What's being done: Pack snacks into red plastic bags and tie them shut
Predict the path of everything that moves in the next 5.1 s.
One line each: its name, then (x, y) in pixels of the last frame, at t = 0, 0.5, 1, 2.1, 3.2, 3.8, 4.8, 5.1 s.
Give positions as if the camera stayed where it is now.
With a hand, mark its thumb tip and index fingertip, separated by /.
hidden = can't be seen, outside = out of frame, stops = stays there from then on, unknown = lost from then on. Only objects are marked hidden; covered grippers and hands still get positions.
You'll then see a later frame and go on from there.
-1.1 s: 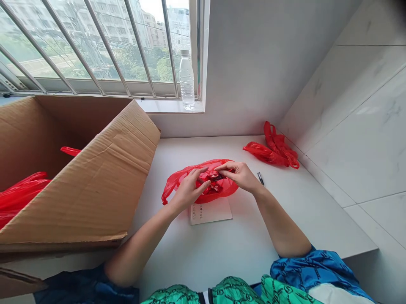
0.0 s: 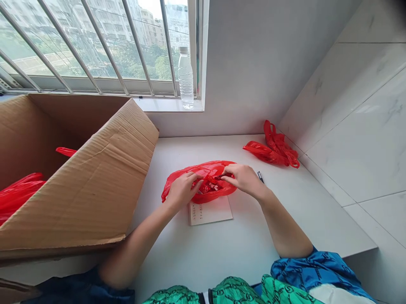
red plastic bag: (206, 182) (209, 182) (208, 185) (210, 183) (205, 192) (202, 187) (205, 182) (207, 179)
left hand: (202, 180)/(203, 180) (208, 176)/(209, 178) (206, 175)/(207, 177) (204, 190)/(205, 182) (204, 182)/(195, 191) (189, 182)/(187, 173) (181, 190)/(170, 173) (169, 168)/(167, 162)
right hand: (222, 176)/(224, 178) (219, 182)/(220, 181) (214, 175)/(210, 180) (208, 192)/(214, 191) (216, 170)/(210, 172) (217, 175)/(209, 175) (234, 175)/(235, 177) (253, 151)/(254, 156)

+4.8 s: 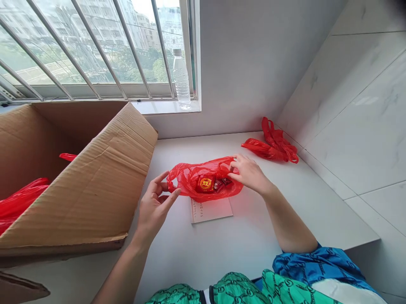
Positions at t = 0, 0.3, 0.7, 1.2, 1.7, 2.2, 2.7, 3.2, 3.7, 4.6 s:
red plastic bag: (203, 181) (202, 177) (204, 185) (203, 189) (210, 185) (207, 185) (206, 187) (206, 184) (209, 188) (208, 187)
left hand: (179, 189)/(169, 172) (165, 167)/(163, 162) (181, 139)/(178, 137) (204, 156)/(211, 149) (208, 165)/(198, 138) (207, 162)/(205, 147) (203, 155)/(210, 153) (198, 159)/(196, 162) (189, 176)/(187, 169) (209, 187)/(204, 174)
right hand: (232, 173)/(233, 174) (246, 147)/(248, 152) (224, 140)/(218, 134) (201, 165)/(191, 150) (211, 153)/(200, 152) (220, 143)/(208, 152) (210, 161)/(212, 161) (227, 176)/(240, 184) (237, 188)/(236, 172) (206, 196)/(205, 173)

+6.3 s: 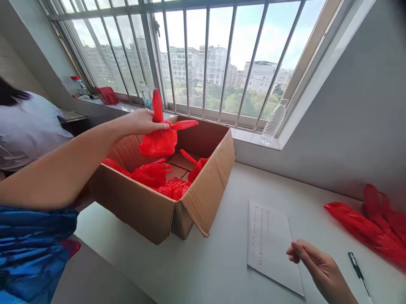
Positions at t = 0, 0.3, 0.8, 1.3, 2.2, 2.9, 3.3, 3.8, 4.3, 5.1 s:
red plastic bag: (159, 139) (177, 149) (189, 167) (194, 148) stops
red plastic bag: (363, 228) (363, 228) (363, 228) (363, 228) (360, 213) (284, 222) (278, 230) (280, 223) (288, 225) (299, 224)
left hand: (169, 118)/(153, 125) (185, 140)/(170, 141) (191, 134)/(188, 137) (277, 277)/(295, 288) (282, 245)/(280, 252) (269, 202)/(268, 193) (270, 230)/(273, 231) (288, 249)/(288, 249) (268, 209)/(270, 207) (272, 201)/(265, 194)
right hand: (294, 248)/(290, 260) (286, 247)/(284, 257) (291, 250)/(288, 260) (320, 242)/(313, 247) (380, 217)/(382, 216) (316, 227)/(307, 220) (299, 250)/(303, 251) (292, 253)/(297, 255) (332, 250)/(328, 249) (366, 241)/(367, 239)

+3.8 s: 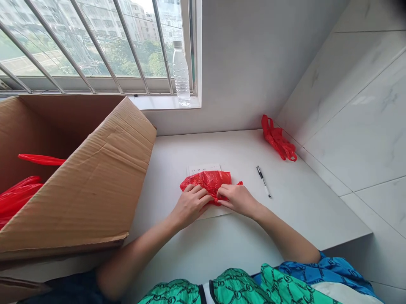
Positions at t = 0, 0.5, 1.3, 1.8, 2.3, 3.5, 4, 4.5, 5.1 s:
red plastic bag: (208, 183) (209, 184) (208, 182) (207, 194) (216, 187) (218, 179) (221, 178) (226, 187) (226, 187)
red rectangular snack packet: hidden hidden hidden hidden (213, 183) (211, 179) (205, 176) hidden hidden
left hand: (212, 202)/(214, 202) (187, 181)/(190, 178) (179, 176)/(175, 172) (181, 205)/(184, 216) (179, 209)/(188, 207) (208, 191)/(199, 188) (212, 183)/(206, 175) (212, 178)/(210, 182) (216, 184)/(207, 193)
right hand: (218, 202)/(221, 201) (237, 184)/(235, 185) (247, 169)/(248, 167) (219, 198)/(221, 198) (224, 202)/(215, 180) (227, 185)/(226, 186) (229, 176)/(220, 175) (218, 169)/(213, 157) (221, 160)/(218, 165)

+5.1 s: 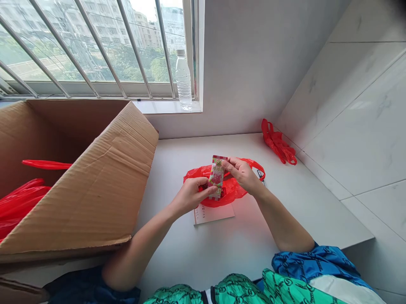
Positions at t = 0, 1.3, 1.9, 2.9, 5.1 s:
red plastic bag: (228, 189) (228, 189) (213, 183) stops
red rectangular snack packet: hidden hidden (209, 186) (212, 175) hidden
left hand: (218, 187)/(209, 196) (217, 185)/(206, 195) (193, 201)/(195, 177) (197, 191)/(191, 174) (199, 189)/(203, 180)
right hand: (222, 163)/(220, 168) (221, 167)/(220, 172) (222, 179)/(217, 181) (214, 176)/(209, 173) (215, 182)/(220, 186)

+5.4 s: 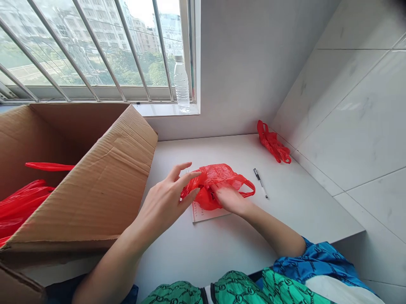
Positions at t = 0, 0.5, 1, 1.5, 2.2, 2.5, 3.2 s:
red plastic bag: (213, 184) (211, 187) (217, 187) (204, 193) (204, 191) (203, 191) (197, 194)
left hand: (196, 189)/(200, 176) (179, 199)/(178, 179) (157, 156)/(150, 149) (201, 155)/(198, 142) (201, 163)/(202, 153) (195, 156)/(206, 157) (172, 165)/(166, 157)
right hand: (214, 189)/(207, 190) (249, 181)/(253, 181) (261, 127)/(253, 120) (203, 156)/(193, 146) (205, 165)/(202, 158) (206, 165)/(207, 164) (239, 196)/(232, 189)

